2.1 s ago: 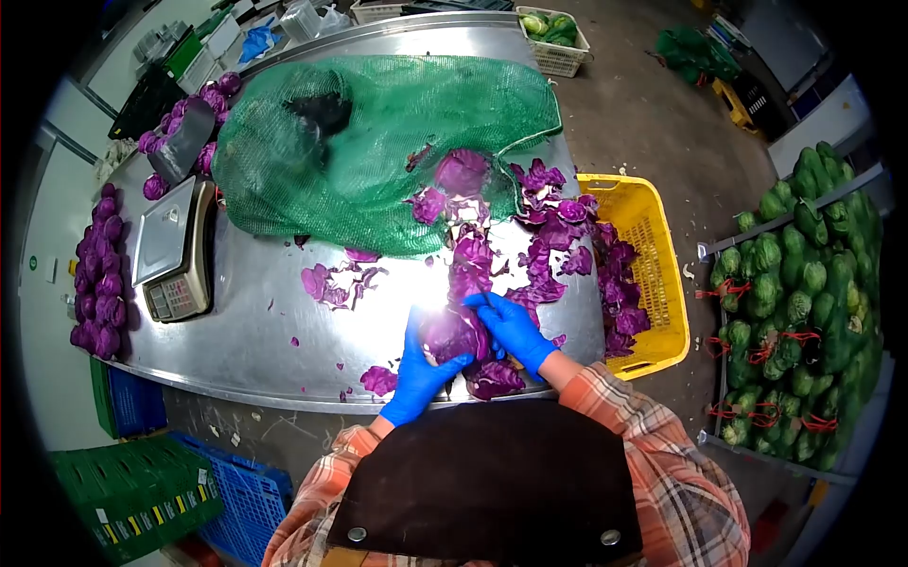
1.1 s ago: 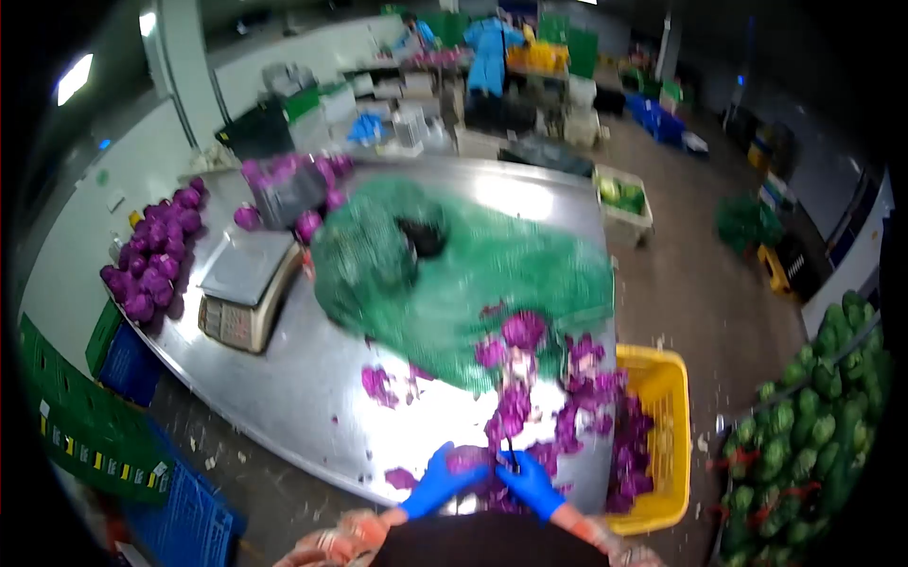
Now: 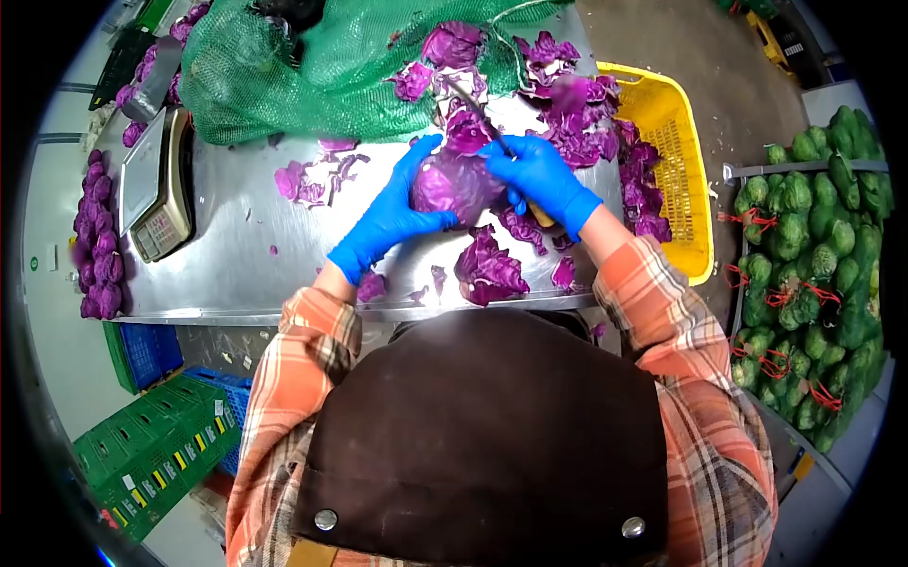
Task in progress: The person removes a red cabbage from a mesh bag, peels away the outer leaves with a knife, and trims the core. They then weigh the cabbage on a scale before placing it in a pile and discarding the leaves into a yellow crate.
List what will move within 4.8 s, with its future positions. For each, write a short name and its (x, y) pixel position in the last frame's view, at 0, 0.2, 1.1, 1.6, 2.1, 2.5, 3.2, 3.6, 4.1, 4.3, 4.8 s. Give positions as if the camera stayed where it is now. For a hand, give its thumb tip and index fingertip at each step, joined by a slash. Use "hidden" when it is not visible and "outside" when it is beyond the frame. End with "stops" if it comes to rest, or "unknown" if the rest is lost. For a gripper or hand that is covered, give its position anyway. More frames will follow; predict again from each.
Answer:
peeled red cabbage: (454, 189) (442, 189) (447, 214) (443, 214) (451, 180) (456, 177) (455, 189) (435, 216) (412, 220) (414, 224) (425, 228)
curved knife: (497, 139) (557, 139) (557, 151) (500, 201) (488, 174) (503, 178) (524, 186) (504, 243) (510, 235) (519, 215) (539, 170)
left hand: (453, 220)/(435, 138) (449, 215)/(431, 138) (452, 218)/(413, 178) (446, 215)/(423, 181) (468, 222)/(416, 142) (490, 206)/(433, 140) (489, 218)/(411, 160) (463, 252)/(402, 188) (381, 201)/(417, 199) (388, 210)/(427, 200) (372, 215)/(422, 202)
right hand: (485, 163)/(481, 158) (534, 135)/(531, 133) (527, 167)/(537, 149) (488, 198)/(475, 188) (486, 192)/(482, 161) (479, 200)/(487, 160) (498, 179)/(506, 158) (461, 195)/(466, 179) (466, 182)/(475, 192) (435, 239)/(466, 157) (508, 161)/(503, 164)

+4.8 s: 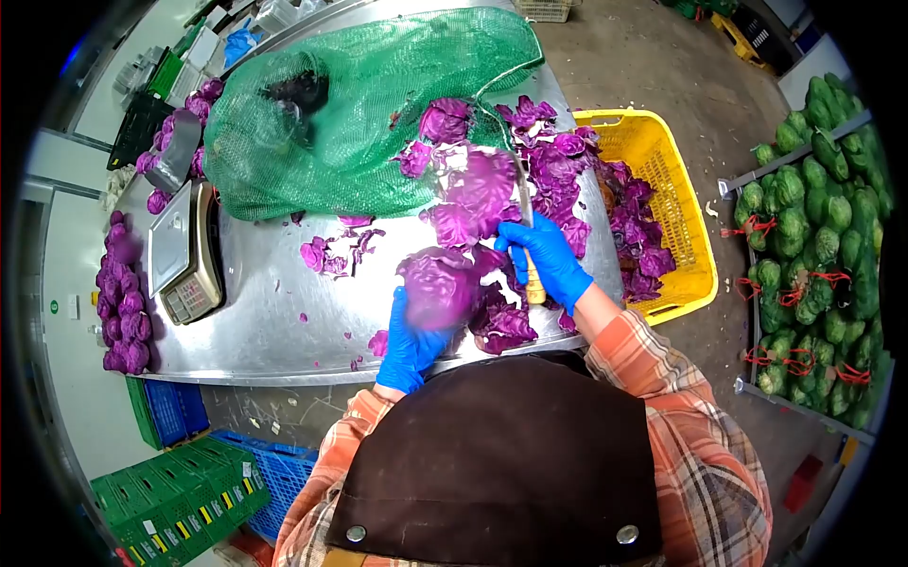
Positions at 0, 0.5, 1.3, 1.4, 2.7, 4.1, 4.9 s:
peeled red cabbage: (438, 289) (433, 305) (447, 340) (451, 339) (443, 350) (300, 312) (133, 355)
curved knife: (528, 227) (483, 276) (485, 304) (491, 300) (550, 250) (469, 291) (364, 297)
left hand: (391, 281)/(434, 267) (385, 283)/(429, 264) (408, 299)/(442, 298) (415, 293)/(448, 297) (439, 344)/(456, 290) (263, 354)/(266, 320) (180, 345)/(172, 360)
right hand: (500, 223)/(498, 226) (462, 287)/(458, 245) (462, 334)/(460, 304) (466, 348)/(468, 303) (520, 288)/(515, 276) (462, 303)/(464, 312) (368, 327)/(372, 321)

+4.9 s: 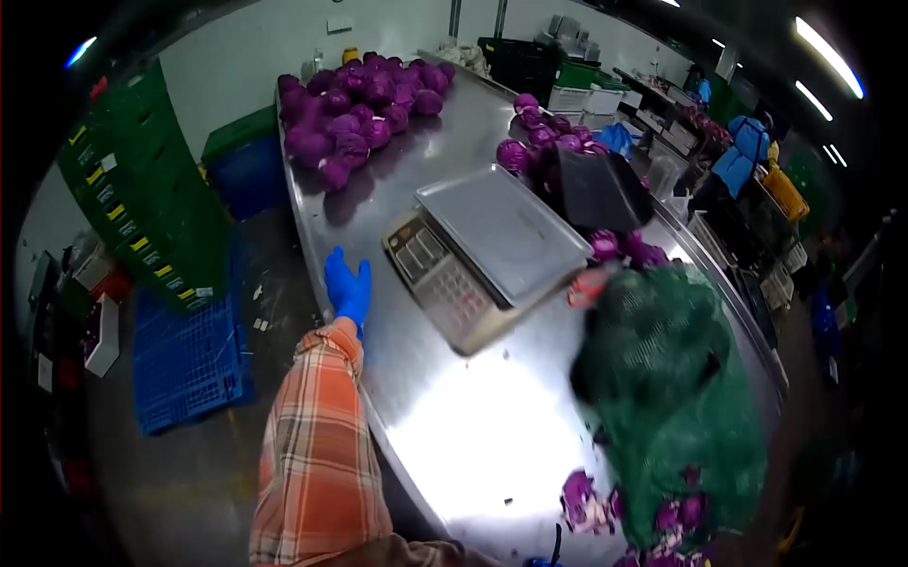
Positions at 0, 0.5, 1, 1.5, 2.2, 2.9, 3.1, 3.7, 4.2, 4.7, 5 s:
curved knife: (556, 546) (536, 505) (514, 459) (520, 452) hidden hidden (563, 524) (605, 552) outside outside outside
cabbage core scraps: (589, 505) (589, 505) (589, 505) (589, 505) (589, 505) (589, 505) (589, 505) (589, 505) (589, 505) (660, 551) outside

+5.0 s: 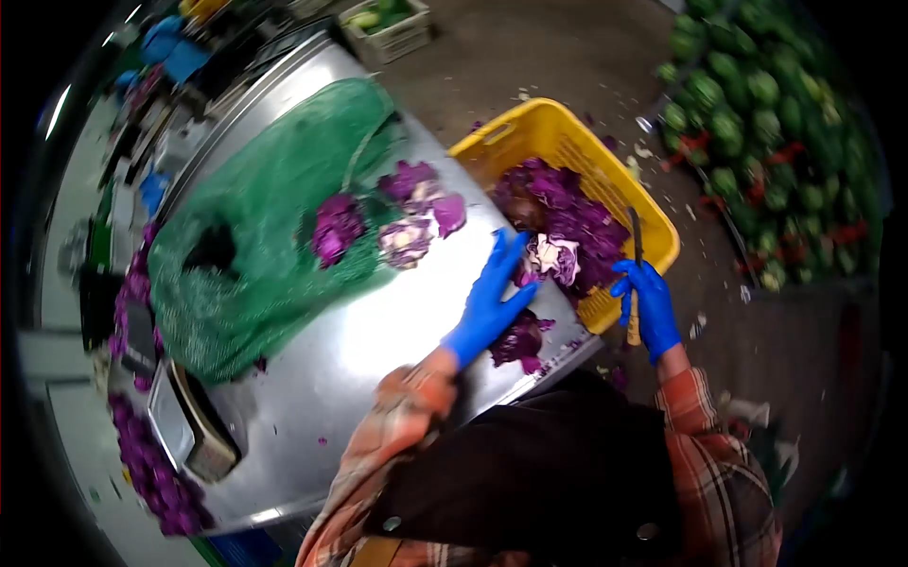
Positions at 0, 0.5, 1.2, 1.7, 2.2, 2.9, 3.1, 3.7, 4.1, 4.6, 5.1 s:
curved knife: (636, 269) (676, 311) (612, 291) (447, 300) (451, 291) (465, 278) (478, 297) (423, 368) (414, 368) (408, 355) (425, 372)
dark unpeeled red cabbage: (223, 290) (223, 290) (223, 290) (223, 290) (223, 290) (325, 272) (373, 298) (411, 403) (402, 393) (400, 387) (395, 382)
cabbage core scraps: (549, 259) (638, 284) hidden hidden hidden hidden hidden hidden hidden hidden hidden
left hand: (527, 292)/(513, 245) (531, 341)/(519, 295) (312, 324)/(293, 293) (276, 348)/(273, 352) (206, 264)/(200, 267) (307, 265)/(294, 248) (382, 334)/(359, 298) (372, 426)/(363, 395) (416, 418)/(353, 377) (404, 411)/(352, 365) (389, 389)/(348, 358)
right hand: (632, 266)/(618, 269) (675, 310)/(663, 310) (601, 302)/(596, 293) (457, 328)/(450, 313) (460, 322)/(457, 319) (468, 309)/(465, 306) (466, 275)/(461, 267) (424, 399)/(416, 373) (435, 395)/(428, 380) (429, 380)/(428, 367) (438, 390)/(433, 377)

